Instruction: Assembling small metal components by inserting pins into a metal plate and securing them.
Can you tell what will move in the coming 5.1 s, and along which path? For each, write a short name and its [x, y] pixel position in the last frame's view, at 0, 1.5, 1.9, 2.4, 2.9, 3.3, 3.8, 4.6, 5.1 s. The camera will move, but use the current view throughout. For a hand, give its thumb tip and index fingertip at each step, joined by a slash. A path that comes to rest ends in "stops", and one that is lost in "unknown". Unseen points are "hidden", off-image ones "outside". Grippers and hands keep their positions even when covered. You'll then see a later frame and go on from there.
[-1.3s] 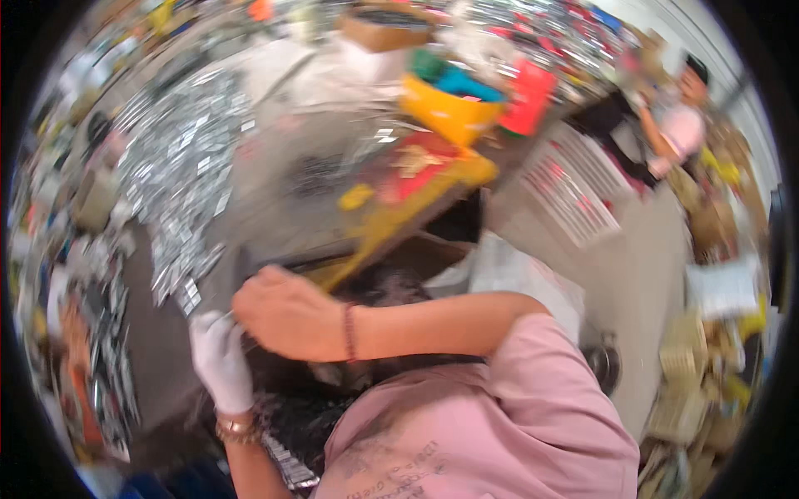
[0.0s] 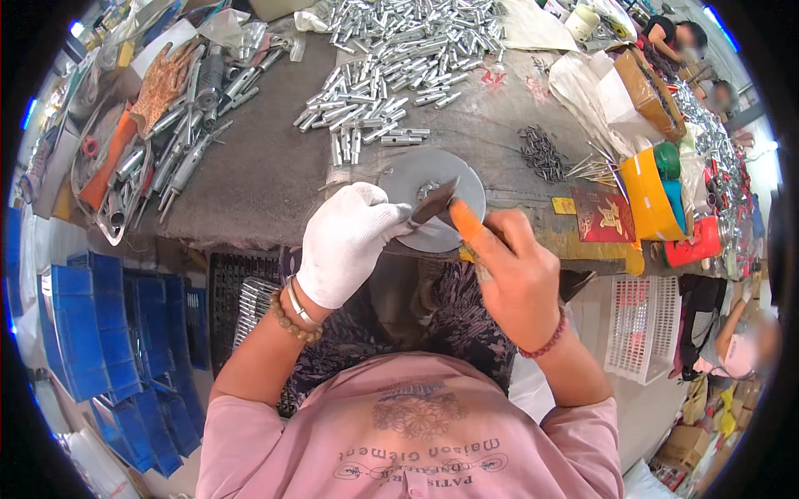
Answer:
dark hammer: [454, 212] [481, 190] [481, 190] [481, 190] [479, 209] [465, 214] [473, 197] stops
silver metal cylinder with hinged rod: [407, 222] [413, 225] [403, 224] [412, 223] [414, 219] [419, 225] [389, 226] [400, 245] [268, 293]
left hand: [396, 231]/[404, 214] [389, 233]/[414, 215] [373, 232]/[398, 212] [377, 230]/[398, 211] [398, 229]/[406, 212] [402, 231]/[409, 217] [366, 230]/[371, 215] [389, 255]/[368, 216] [264, 291]/[240, 275]
right hand: [485, 252]/[457, 213] [470, 243]/[464, 231] [463, 243]/[458, 229] [471, 240]/[465, 221] [507, 249]/[493, 200] [504, 254]/[477, 216] [449, 260]/[452, 242] [419, 311]/[414, 283] [487, 236]/[480, 200]

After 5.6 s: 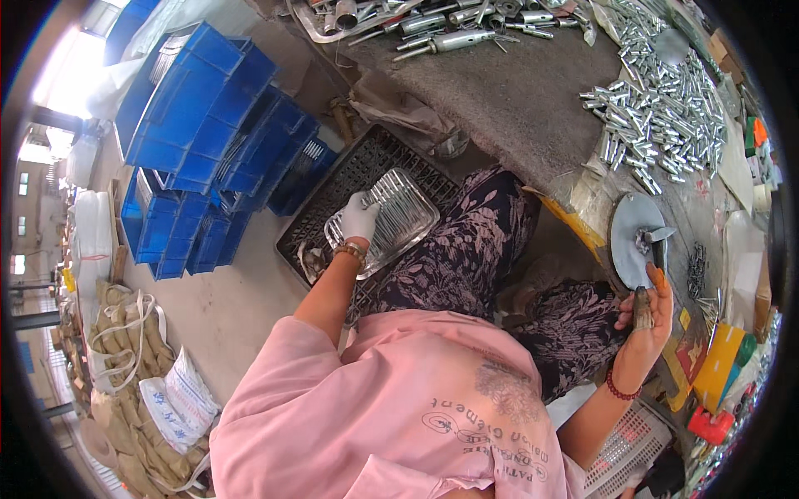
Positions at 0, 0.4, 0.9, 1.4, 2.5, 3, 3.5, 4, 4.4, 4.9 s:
bunch of thin metal rods: [712, 318] [712, 318] [712, 318] [712, 318] [712, 318] [712, 318] [712, 318] [695, 304] [692, 318] [698, 319]
left hand: [377, 205]/[364, 193] [346, 170]/[351, 172] [618, 291]/[623, 281] [575, 320]/[576, 318] [589, 305]/[590, 312] [593, 318]/[576, 323] [623, 249]/[611, 251] [561, 135]/[570, 104] [562, 145]/[575, 114] [565, 145]/[575, 117]
right hand: [649, 292]/[651, 266] [633, 294]/[635, 269] [677, 371]/[616, 297] [631, 369]/[566, 321] [656, 393]/[627, 287] [568, 356]/[615, 306] [674, 349]/[696, 333] [701, 323]/[705, 307] [691, 342]/[698, 331] [687, 337]/[702, 315]

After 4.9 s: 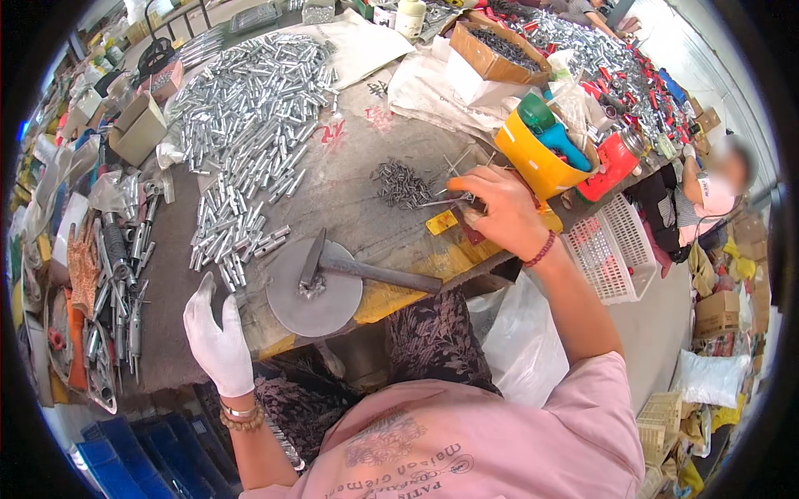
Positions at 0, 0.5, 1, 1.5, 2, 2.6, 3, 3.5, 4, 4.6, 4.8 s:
thin metal rod: hidden hidden hidden hidden hidden hidden hidden hidden [489, 207] [377, 278] [333, 306]
bunch of thin metal rods: [454, 193] [481, 179] [472, 185] [463, 180] [459, 181] [461, 183] [460, 186] [445, 187] [463, 183] stops
left hand: [225, 303]/[207, 279] [221, 304]/[205, 281] [227, 305]/[207, 280] [228, 305]/[209, 280] [227, 305]/[208, 279] [227, 303]/[208, 277] [225, 304]/[207, 277] [227, 303]/[207, 279] [225, 299]/[217, 282] [234, 284]/[218, 262] [223, 283]/[211, 266]
right hand: [472, 208]/[454, 184] [452, 220]/[434, 201] [502, 204]/[496, 188] [495, 186]/[491, 173] [497, 190]/[494, 174] [520, 190]/[521, 174] [485, 197]/[480, 185] [462, 215]/[456, 200] [492, 212]/[483, 197] [368, 318]/[348, 308] [367, 315]/[342, 304]

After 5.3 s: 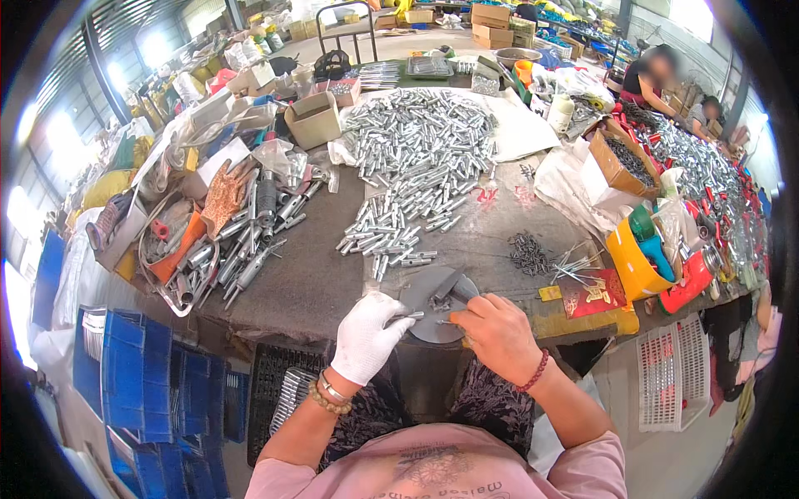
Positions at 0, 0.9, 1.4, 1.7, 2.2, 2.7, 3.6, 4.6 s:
right hand: [469, 333]/[455, 322] [463, 331]/[453, 320] [460, 327]/[450, 317] [453, 327]/[444, 320] [549, 284]/[547, 270] [526, 279]/[526, 269] [454, 319]/[426, 284] [436, 329]/[421, 296]

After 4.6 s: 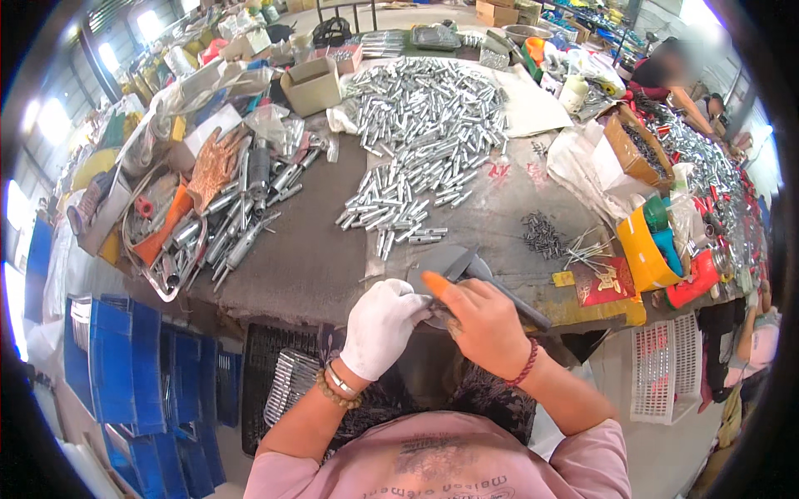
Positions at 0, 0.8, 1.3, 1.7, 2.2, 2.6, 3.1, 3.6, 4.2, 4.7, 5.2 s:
dark hammer: [483, 276] [483, 294] [488, 290] [471, 284] [480, 282] stops
silver metal cylinder: [427, 307] [429, 303] [431, 305] [429, 305] [434, 310] [417, 316] [280, 385] [281, 384] hidden hidden hidden
thin metal rod: hidden [463, 302] [465, 303] [460, 303] [449, 333] [432, 350] hidden hidden hidden hidden hidden
silver metal cylinder: [381, 242] [381, 242] [381, 242] [381, 242] [381, 242] [381, 242] [381, 242] [381, 242] [381, 242] [394, 245] [390, 261]
left hand: [425, 313]/[422, 305] [422, 311]/[423, 299] [424, 314]/[422, 303] [422, 314]/[420, 304] [421, 327]/[419, 295] [421, 336]/[400, 301] [290, 388]/[273, 382] [288, 385]/[272, 382] [347, 275]/[341, 258] [366, 252]/[364, 238] [365, 260]/[356, 252]
right hand: [445, 315]/[432, 279] [505, 321]/[489, 288] [512, 318]/[491, 287] [500, 303]/[477, 274] [460, 362]/[459, 338] [442, 383]/[437, 357] [498, 312]/[492, 284] [501, 312]/[494, 283] [466, 340]/[460, 319] [584, 284]/[588, 265] [561, 281]/[567, 265]

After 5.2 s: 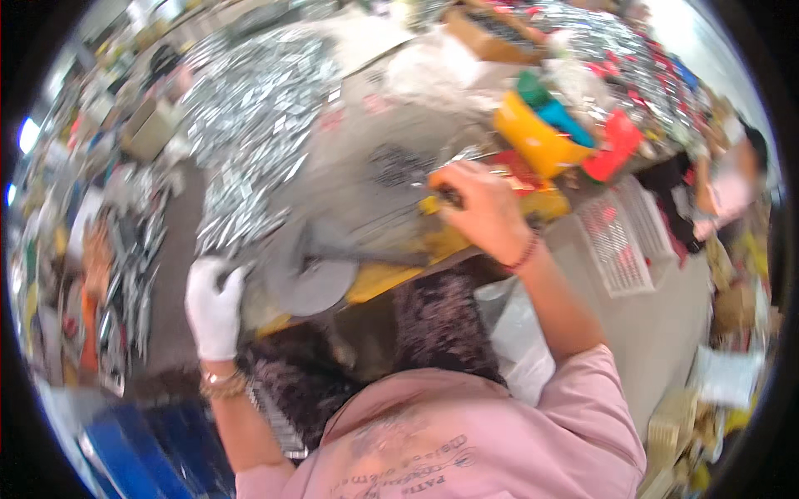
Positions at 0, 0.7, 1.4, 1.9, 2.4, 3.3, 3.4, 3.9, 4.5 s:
silver metal cylinder: [240, 269] [275, 303] [283, 301] [290, 301] [286, 295] [282, 304] stops
thin metal rod: [424, 185] [324, 282] [323, 284] [320, 289] [339, 272] stops
left hand: [238, 273]/[227, 268] [296, 301]/[292, 291] [303, 302]/[297, 289] [303, 306]/[301, 293] [300, 299]/[296, 289] [309, 301]/[302, 294] stops
right hand: [443, 205]/[441, 186] [358, 282]/[338, 273] [351, 281]/[337, 276] [344, 285]/[331, 283] [433, 188]/[416, 177] [440, 188]/[424, 182] [444, 187]/[426, 183] [442, 191]/[426, 184] [393, 206]/[358, 188]

